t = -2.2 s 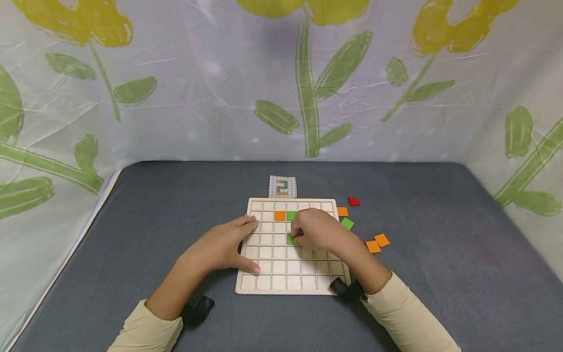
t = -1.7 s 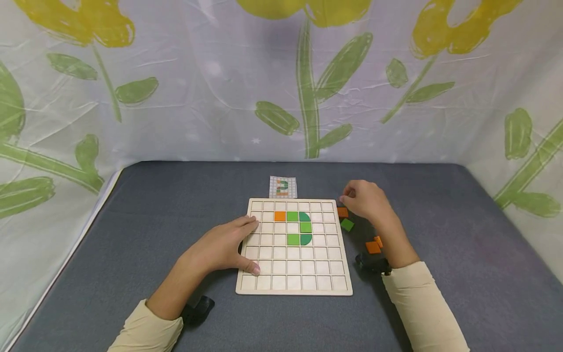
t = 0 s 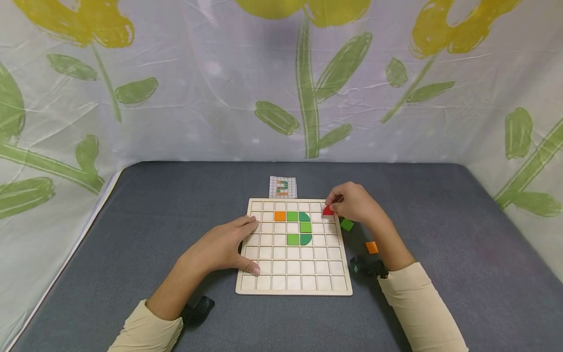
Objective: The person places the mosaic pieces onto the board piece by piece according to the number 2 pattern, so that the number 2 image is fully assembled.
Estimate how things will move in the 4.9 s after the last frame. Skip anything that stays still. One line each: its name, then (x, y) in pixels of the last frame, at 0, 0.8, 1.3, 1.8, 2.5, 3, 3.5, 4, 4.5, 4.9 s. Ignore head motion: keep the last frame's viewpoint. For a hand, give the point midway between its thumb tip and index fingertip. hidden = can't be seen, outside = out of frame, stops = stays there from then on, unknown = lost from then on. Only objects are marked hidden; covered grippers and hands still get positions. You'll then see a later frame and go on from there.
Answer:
red quarter-circle tile: (328, 211) (287, 237) (280, 241) stops
green square tile: (347, 225) (347, 225) (347, 225) (347, 225) (347, 225) (347, 225) (346, 223) (337, 227) (323, 238) (303, 244)
right hand: (325, 207) (285, 233) (278, 235) (279, 242) (332, 220) (342, 224) (345, 219) (336, 224) (323, 233) (304, 240)

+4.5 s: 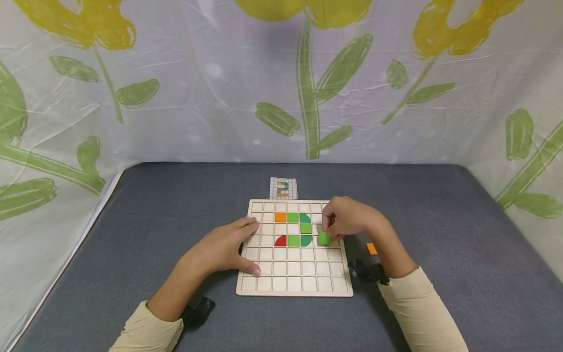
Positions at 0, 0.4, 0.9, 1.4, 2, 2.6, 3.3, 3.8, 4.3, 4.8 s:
green square tile: (324, 239) (303, 245) (289, 250) (280, 252) stops
orange square tile: (343, 212) (343, 212) (343, 212) (343, 212) (343, 212) (343, 212) (345, 214) (345, 213) (340, 219) (329, 227)
right hand: (324, 234) (304, 241) (288, 246) (278, 248) (287, 249) (338, 207) (341, 214) (341, 211) (336, 216) (325, 225)

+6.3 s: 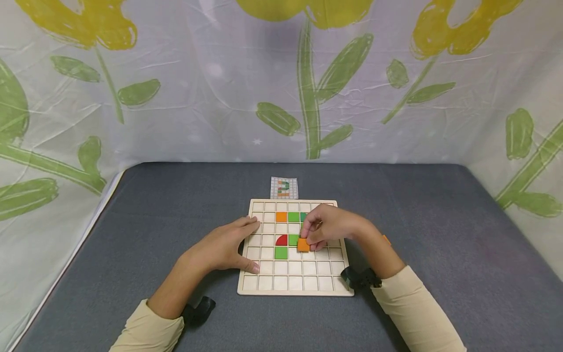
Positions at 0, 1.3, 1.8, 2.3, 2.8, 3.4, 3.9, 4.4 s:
orange square tile: (304, 245) (280, 267) stops
orange square tile: (374, 247) (374, 247) (374, 247) (373, 246) (371, 245) (353, 225) (350, 223) (351, 221)
right hand: (301, 241) (279, 260) (280, 263) (321, 244) (366, 242) (347, 222) (349, 223) (345, 220)

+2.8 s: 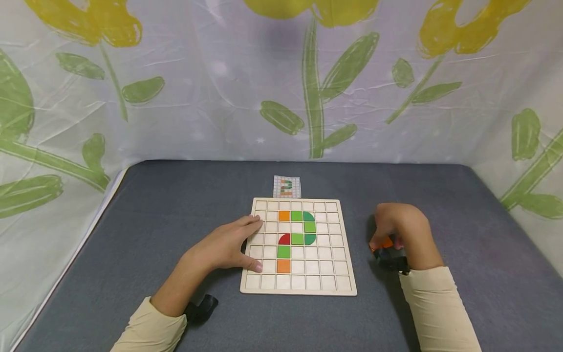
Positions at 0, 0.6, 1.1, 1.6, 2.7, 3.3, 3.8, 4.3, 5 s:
orange square tile: (375, 245) (356, 225) (353, 223) (354, 221) (329, 233) (316, 248) (300, 256) (297, 266) (298, 267)
right hand: (370, 242) (350, 222) (352, 223) (348, 219) (325, 231) (313, 244) (297, 254) (296, 262) (309, 259)

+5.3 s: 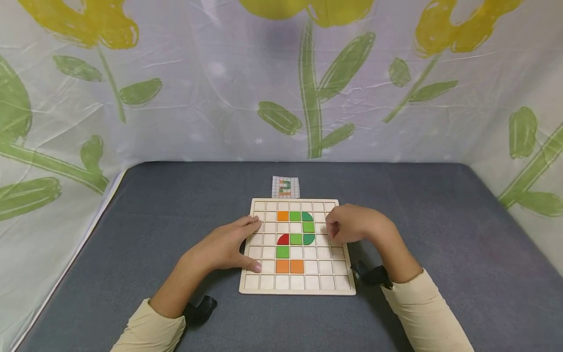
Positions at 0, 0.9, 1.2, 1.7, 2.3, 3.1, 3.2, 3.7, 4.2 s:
orange square tile: (364, 231) (361, 232) (361, 232) (362, 231) (354, 232) (335, 243) (332, 245) (321, 256) (313, 262)
right hand: (332, 239) (358, 233) (359, 228) (358, 227) (349, 228) (332, 239) (329, 241) (318, 251) (311, 256)

